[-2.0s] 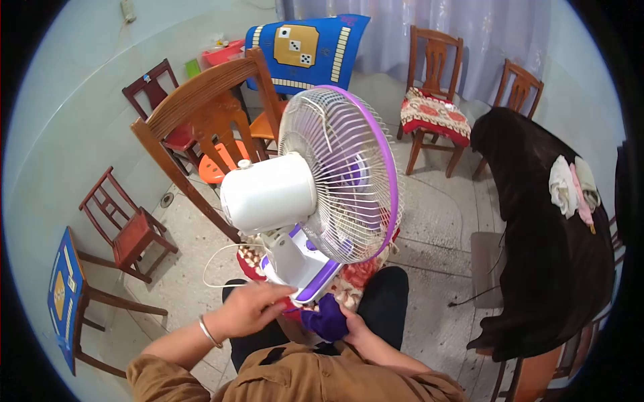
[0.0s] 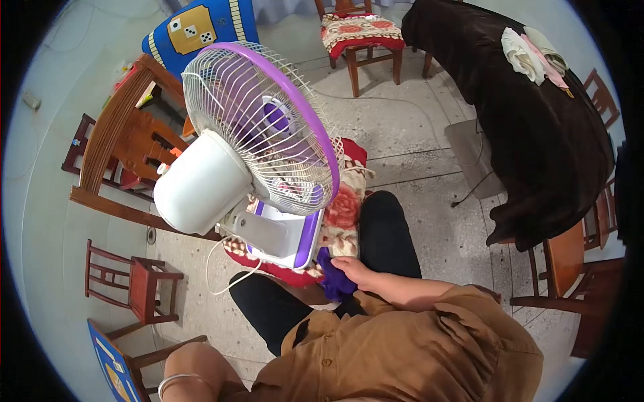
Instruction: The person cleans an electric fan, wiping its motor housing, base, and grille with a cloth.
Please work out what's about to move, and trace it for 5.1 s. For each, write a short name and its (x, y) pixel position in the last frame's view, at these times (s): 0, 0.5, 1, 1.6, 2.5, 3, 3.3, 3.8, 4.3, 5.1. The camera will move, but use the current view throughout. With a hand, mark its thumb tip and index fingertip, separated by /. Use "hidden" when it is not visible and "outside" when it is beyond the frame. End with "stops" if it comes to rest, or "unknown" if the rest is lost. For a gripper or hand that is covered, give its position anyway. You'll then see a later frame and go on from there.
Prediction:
white and purple electric fan: (256, 169) (256, 169) (256, 169) (254, 151) (254, 155) (242, 167) (243, 170) (276, 158) (329, 185) (285, 210)
purple cloth: hidden hidden hidden (345, 115) (363, 137) (334, 229) (337, 231) (349, 230) (374, 261) (369, 278)

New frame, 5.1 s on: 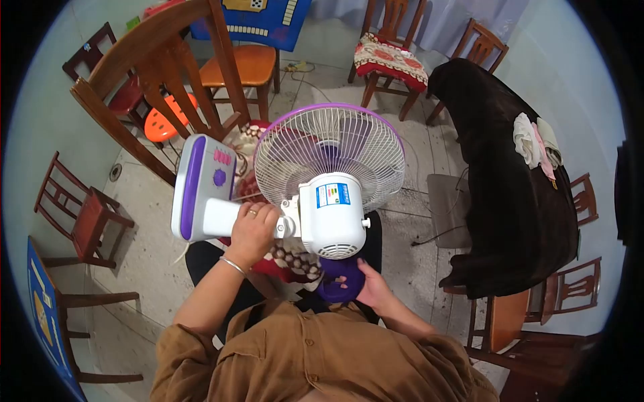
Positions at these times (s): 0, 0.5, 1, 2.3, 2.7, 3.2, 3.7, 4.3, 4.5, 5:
white and purple electric fan: (302, 191) (296, 192) (280, 195) (303, 222) (360, 213) (390, 202) (389, 199) (351, 201) (360, 207) (320, 214)
purple cloth: (340, 280) (390, 235) (310, 192) (402, 216) (393, 220) (395, 223) (414, 202) (392, 223) (399, 221) (382, 244)
left hand: (275, 228)/(278, 212) (270, 227)/(273, 213) (268, 231)/(268, 216) (276, 259)/(277, 247) (307, 242)/(298, 207) stops
right hand: (359, 257)/(342, 255) (397, 237)/(394, 220) (321, 204)/(319, 193) (404, 215)/(412, 202) (372, 233)/(382, 218) (389, 231)/(397, 218) (407, 200)/(414, 194) (386, 231)/(395, 218) (388, 231)/(401, 218) (368, 249)/(382, 240)

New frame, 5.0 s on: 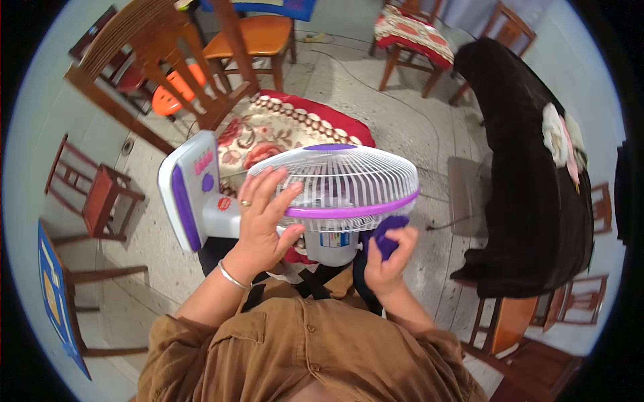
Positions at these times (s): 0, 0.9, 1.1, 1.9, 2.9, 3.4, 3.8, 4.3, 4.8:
white and purple electric fan: (307, 203) (252, 204) (263, 210) (256, 195) (279, 204) (285, 201) (290, 201) (280, 203) (285, 202)
purple cloth: (389, 235) (323, 222) (253, 192) (296, 201) (228, 210) (300, 208) (294, 201) (207, 185) (250, 199)
left hand: (306, 227)/(297, 187) (312, 242)/(324, 219) (259, 208)/(249, 179) (326, 253)/(325, 227) (213, 194)/(230, 172) (273, 207)/(276, 180) (280, 177)/(277, 167) (193, 160)/(209, 143) (273, 206)/(256, 157)
right hand: (374, 239)/(390, 231) (354, 206)/(369, 172) (344, 221)/(364, 173) (352, 221)/(371, 178) (344, 226)/(362, 184) (349, 226)/(362, 189) (345, 227)/(361, 192) (345, 228)/(362, 190) (347, 232)/(364, 194)

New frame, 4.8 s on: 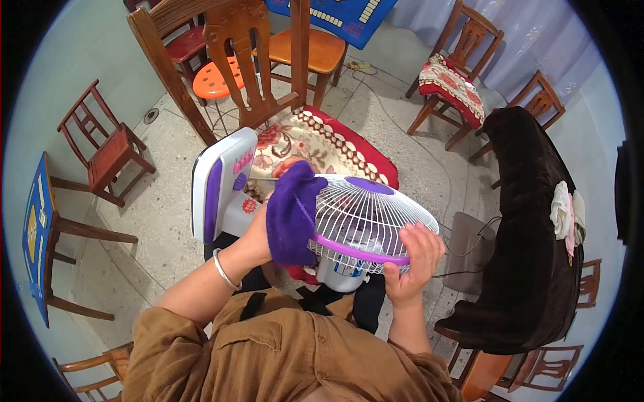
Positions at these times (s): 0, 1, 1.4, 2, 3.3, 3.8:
purple cloth: (294, 211) (230, 186) (288, 202) (290, 199) (270, 204) (283, 196)
left hand: (315, 223)/(309, 173) (254, 179)/(265, 169) (306, 210)/(308, 169) (304, 190)/(308, 175) (297, 206)/(301, 174) (298, 205)/(307, 182)

